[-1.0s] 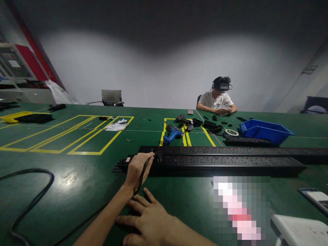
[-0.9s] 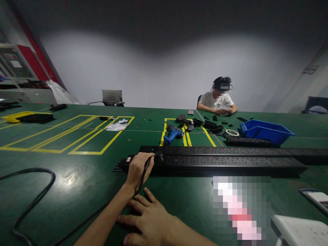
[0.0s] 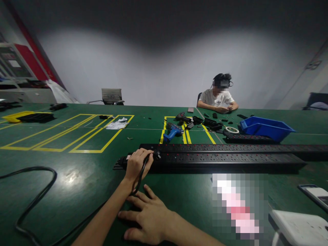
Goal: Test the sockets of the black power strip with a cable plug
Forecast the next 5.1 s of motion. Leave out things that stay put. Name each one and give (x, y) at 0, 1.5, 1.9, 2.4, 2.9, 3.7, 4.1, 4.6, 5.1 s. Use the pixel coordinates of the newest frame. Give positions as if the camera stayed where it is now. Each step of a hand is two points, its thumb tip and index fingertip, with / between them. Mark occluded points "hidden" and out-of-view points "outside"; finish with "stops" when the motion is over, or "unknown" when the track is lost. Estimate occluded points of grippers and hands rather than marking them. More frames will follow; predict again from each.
black cable plug: (155, 156) (163, 158) (162, 159) (160, 155) (159, 155) (157, 154) (158, 154) stops
left hand: (151, 155)/(154, 153) (157, 158)/(161, 152) (156, 158)/(161, 152) (157, 155)/(160, 150) (161, 153)/(161, 152) (159, 151)/(161, 150) (161, 154)/(162, 153) (163, 152)/(162, 154) (164, 152)/(161, 154)
right hand: (126, 237)/(119, 214) (169, 164)/(174, 169) (170, 166)/(172, 169) (158, 186)/(158, 184) (157, 187)/(157, 184) (157, 188)/(156, 185) stops

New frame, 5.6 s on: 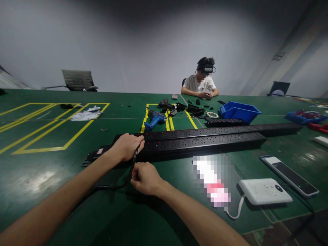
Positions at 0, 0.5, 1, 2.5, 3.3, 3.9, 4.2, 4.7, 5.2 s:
black cable plug: (139, 143) (137, 144) (138, 145) (130, 142) (131, 142) (131, 142) (131, 141) (132, 141) (138, 146)
left hand: (145, 142)/(142, 143) (142, 143)/(141, 143) (142, 143)/(141, 143) (125, 143)/(122, 136) (130, 146)/(117, 129) (131, 145)/(126, 125) (131, 144)/(128, 127) (131, 146)/(128, 127) (137, 160)/(135, 138)
right hand: (134, 179)/(135, 177) (134, 179)/(135, 176) (135, 179)/(135, 177) (125, 131)/(130, 133) (127, 135)/(128, 137) (126, 140)/(127, 138) (125, 140)/(129, 137) (128, 132)/(132, 134) (145, 119)/(142, 120)

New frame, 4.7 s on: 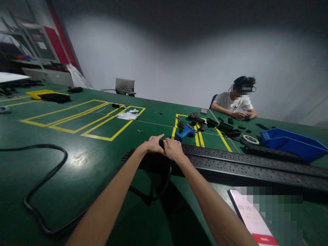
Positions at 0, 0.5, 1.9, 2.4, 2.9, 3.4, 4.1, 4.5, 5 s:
black cable plug: (169, 150) (174, 156) stops
left hand: (165, 154)/(163, 134) (171, 171)/(171, 147) (171, 168)/(172, 153) stops
right hand: (165, 140)/(165, 143) (185, 132)/(180, 131) (183, 141)/(177, 144) (188, 138)/(180, 143) (193, 137)/(185, 141) (187, 141)/(182, 146) (185, 142)/(182, 147) (176, 163)/(173, 152) (165, 159)/(173, 153)

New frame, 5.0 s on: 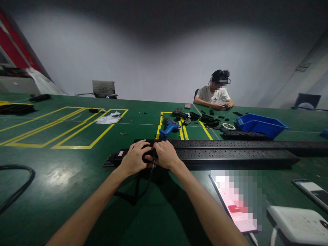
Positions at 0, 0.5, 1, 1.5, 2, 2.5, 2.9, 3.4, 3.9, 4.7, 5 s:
black cable plug: (155, 154) (156, 154) (155, 154) (155, 153) (159, 149) (164, 171) (158, 178) (158, 180) (158, 180) (159, 176) (161, 173)
left hand: (153, 164)/(153, 150) (153, 163)/(153, 149) (153, 163)/(153, 150) (153, 164)/(153, 149) (154, 165)/(153, 149) (143, 166)/(142, 142) (137, 164)/(136, 141) (130, 164)/(130, 149) (126, 163)/(126, 148) (133, 156)/(133, 146) (152, 175)/(159, 172)
right hand: (147, 156)/(155, 150) (148, 154)/(156, 150) (150, 154)/(155, 151) (152, 152)/(155, 150) (154, 147)/(157, 144) (156, 173)/(162, 168) (152, 181)/(156, 177) (151, 182)/(155, 178) (151, 182)/(155, 179) (152, 180)/(156, 170) (159, 175)/(162, 167)

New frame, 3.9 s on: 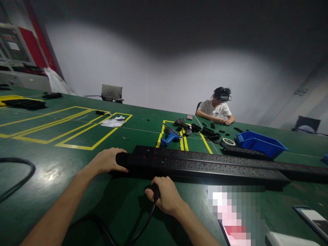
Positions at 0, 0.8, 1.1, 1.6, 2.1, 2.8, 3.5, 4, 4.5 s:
black cable plug: (155, 190) (157, 185) (160, 182) (160, 186) (157, 168) (154, 159) (154, 157) (155, 159) (156, 159)
left hand: (126, 169)/(127, 153) (134, 162)/(134, 152) (151, 184)/(158, 181) (157, 200)/(165, 186) (154, 166)/(158, 158) (155, 160)/(158, 152) (157, 157)/(159, 158) (159, 157)/(159, 158) (161, 156)/(158, 158)
right hand: (149, 191)/(153, 188) (150, 189)/(155, 178) (157, 184)/(161, 177) (157, 185)/(160, 180) (153, 186)/(160, 162) (157, 186)/(154, 175) (157, 192)/(152, 187) stops

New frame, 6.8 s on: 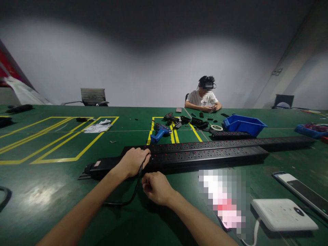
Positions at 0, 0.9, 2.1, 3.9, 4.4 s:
left hand: (150, 155)/(149, 155) (151, 156)/(149, 157) (150, 156)/(149, 156) (138, 156)/(135, 146) unknown

